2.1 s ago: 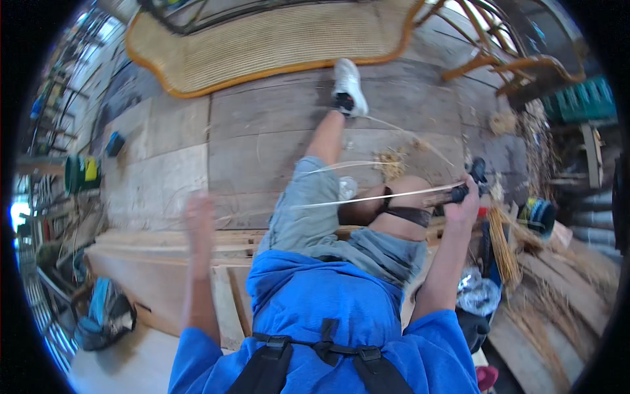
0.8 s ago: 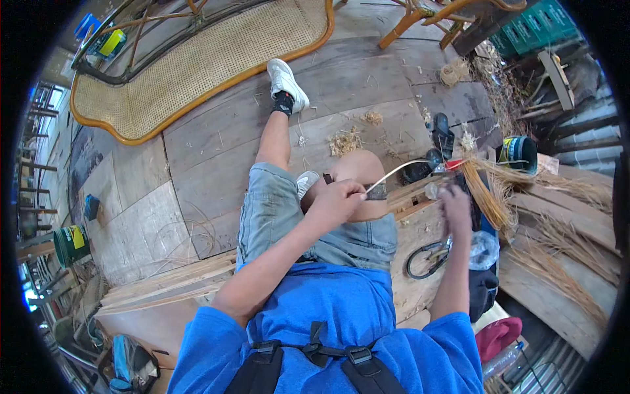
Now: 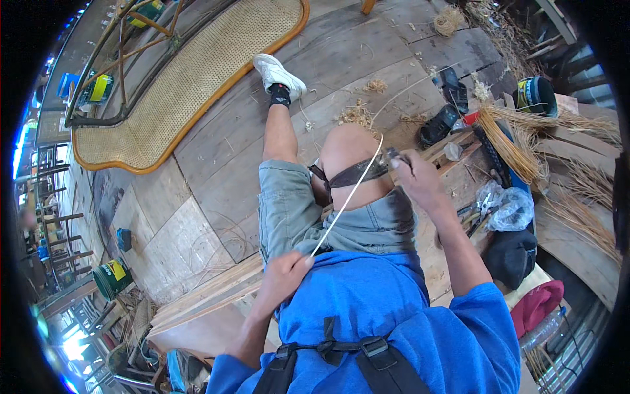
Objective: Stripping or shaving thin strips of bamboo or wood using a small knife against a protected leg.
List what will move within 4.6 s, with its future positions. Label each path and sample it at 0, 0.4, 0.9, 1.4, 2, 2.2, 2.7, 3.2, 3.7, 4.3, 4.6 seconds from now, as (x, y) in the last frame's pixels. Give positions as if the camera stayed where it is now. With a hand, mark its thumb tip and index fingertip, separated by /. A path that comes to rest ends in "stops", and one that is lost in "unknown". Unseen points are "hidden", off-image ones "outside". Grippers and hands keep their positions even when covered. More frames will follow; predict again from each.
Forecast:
small knife with black handle: (396, 160) (372, 174) (388, 163) (382, 169) (380, 172) (386, 171) (378, 174) stops
thin pale rattan strip: (352, 193) (371, 155) (347, 189) (370, 175) (375, 160) (356, 188) (379, 152) (337, 209) (352, 184) (339, 203) (365, 172)
left hand: (310, 258)/(304, 264) (350, 188)/(341, 205) (250, 315)/(249, 326) (347, 199)/(340, 202) (359, 183)/(349, 189) (313, 233)/(305, 239) (362, 181)/(353, 192) (256, 305)/(252, 319) (317, 203)/(308, 207) (239, 303)/(232, 310) (333, 196)/(319, 202)
right hand: (394, 164)/(400, 163) (374, 181)/(385, 175) (391, 168)/(397, 165) (382, 176)/(393, 169) (382, 178)/(394, 161) (385, 177)/(397, 162) (380, 179)/(394, 167) stops

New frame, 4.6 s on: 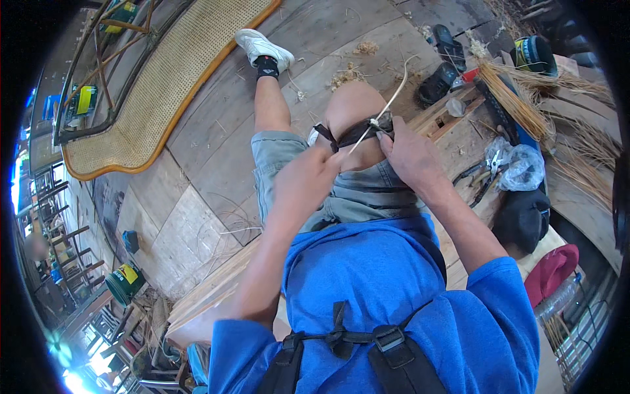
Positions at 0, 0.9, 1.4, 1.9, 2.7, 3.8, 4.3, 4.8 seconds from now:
small knife with black handle: (384, 132) (398, 114) (407, 116) (382, 136) (421, 185) (411, 198) (376, 234) (389, 205)
thin pale rattan strip: (366, 132) (375, 109) (363, 137) (354, 156) (372, 146) (355, 194) (352, 194) (333, 211)
left hand: (334, 161)/(321, 169) (350, 158)/(350, 167) (334, 180)/(332, 185) (316, 214)/(316, 220) (354, 174)/(356, 182) (312, 251)/(312, 250) (311, 261)/(313, 257) (266, 308)/(266, 307)
right hand: (384, 134)/(399, 128) (401, 120)/(407, 110) (407, 121)/(408, 122) (384, 139)/(400, 132) (403, 154)/(401, 152) (387, 173)/(383, 170) (349, 212)/(344, 212) (362, 179)/(361, 184)

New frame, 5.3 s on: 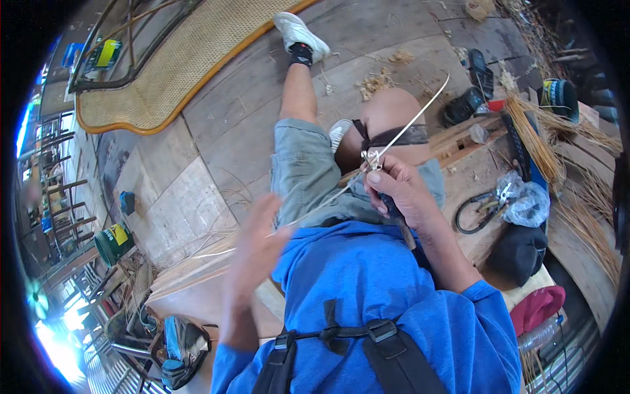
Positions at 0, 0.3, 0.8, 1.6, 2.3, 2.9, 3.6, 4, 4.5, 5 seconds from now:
small knife with black handle: (392, 207) (395, 214) (378, 215) (403, 203) (393, 213) (443, 171) (420, 199) (486, 127) hidden hidden
thin pale rattan strip: (345, 189) (366, 172) (364, 172) (334, 214) (357, 192) (353, 188) (333, 176) (314, 163) (155, 137) (140, 61)
left hand: (285, 234)/(276, 206) (344, 196)/(343, 200) (336, 206)/(337, 208) (254, 297)/(255, 296) (327, 227)/(326, 223) (237, 282)/(238, 283) (308, 200)/(311, 196) (275, 196)/(277, 193) (146, 158)/(150, 157) (137, 83)/(144, 84)
right hand: (375, 171)/(368, 170) (372, 182)/(368, 175) (356, 193)/(355, 191) (381, 174)/(378, 180) (372, 186)/(367, 186) (422, 140)/(416, 146) (406, 165)/(394, 152) (486, 82)/(473, 85) (471, 150)/(472, 163) (474, 136)/(476, 122)

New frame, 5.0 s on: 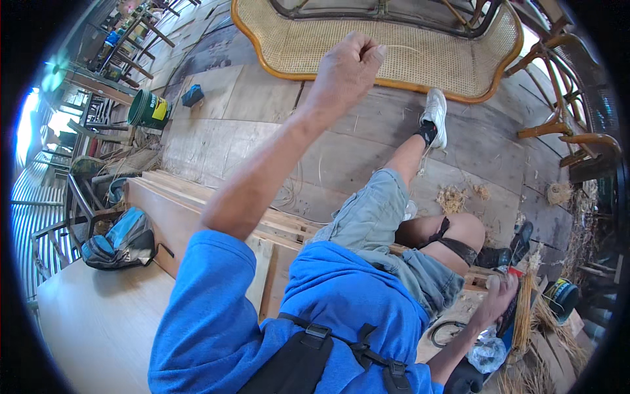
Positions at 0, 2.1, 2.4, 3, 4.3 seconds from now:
thin pale rattan strip: (394, 46) (273, 169) (354, 141) (360, 176) hidden
left hand: (379, 56)/(375, 59) (244, 191)/(247, 193) (335, 153)/(337, 154) (353, 203)/(352, 203) (317, 194)/(314, 194)
right hand: (498, 280)/(504, 273) (555, 241)/(559, 238) (448, 186)/(443, 194) (552, 165)/(552, 165) (480, 235)/(487, 230)

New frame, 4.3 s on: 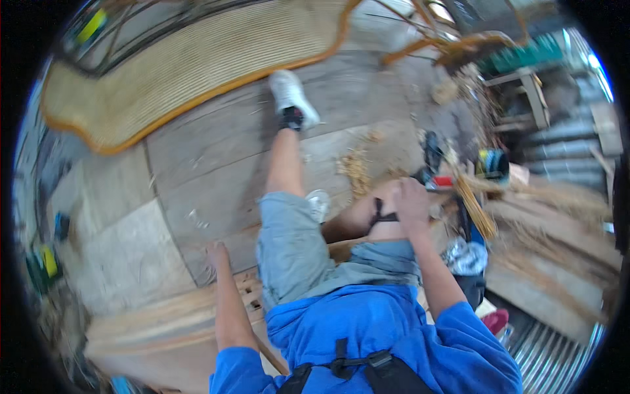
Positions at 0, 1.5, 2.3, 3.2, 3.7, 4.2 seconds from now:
thin tan rattan strip: hidden hidden (475, 236) (481, 212) (491, 218) (439, 216)
left hand: (217, 242)/(214, 244) (264, 188)/(255, 190) (265, 190)/(258, 188) (270, 193)/(259, 188) (376, 247)/(378, 240) (402, 274)/(393, 268)
right hand: (402, 192)/(405, 183) (466, 235)/(461, 235) (464, 239)/(462, 239) (476, 219)/(477, 214) (485, 225)/(486, 225) (400, 271)/(398, 272)

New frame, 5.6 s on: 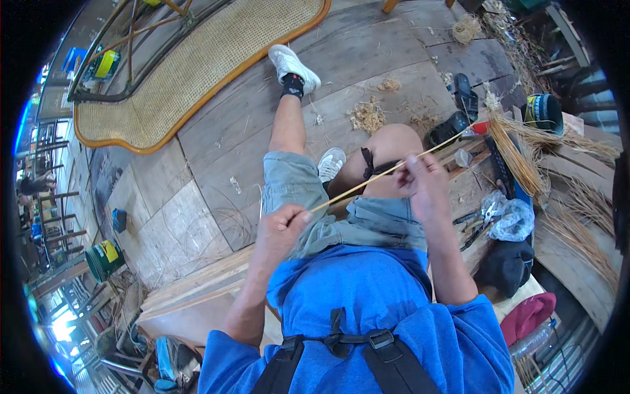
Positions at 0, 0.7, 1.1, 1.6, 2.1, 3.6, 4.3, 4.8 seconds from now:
thin tan rattan strip: (364, 183) (360, 184) (359, 172) (409, 171) (401, 177) (303, 186) (294, 187) (274, 171)
black loop-handled shears: (471, 227) (471, 227) (471, 227) (471, 227) (462, 230) (440, 230) (421, 195) (466, 232)
left hand: (307, 217)/(306, 218) (305, 216)/(300, 219) (252, 220)/(249, 223) (300, 204)/(294, 181) (361, 190)/(366, 190) (406, 192)/(407, 186) (399, 185)/(396, 191) (396, 189)/(399, 185)
right hand: (409, 156)/(403, 157) (424, 148)/(421, 150) (460, 131)/(456, 133) (446, 149)/(442, 149) (484, 210)/(491, 214) (420, 204)/(423, 205) (407, 203)/(417, 197) (458, 209)/(469, 196)

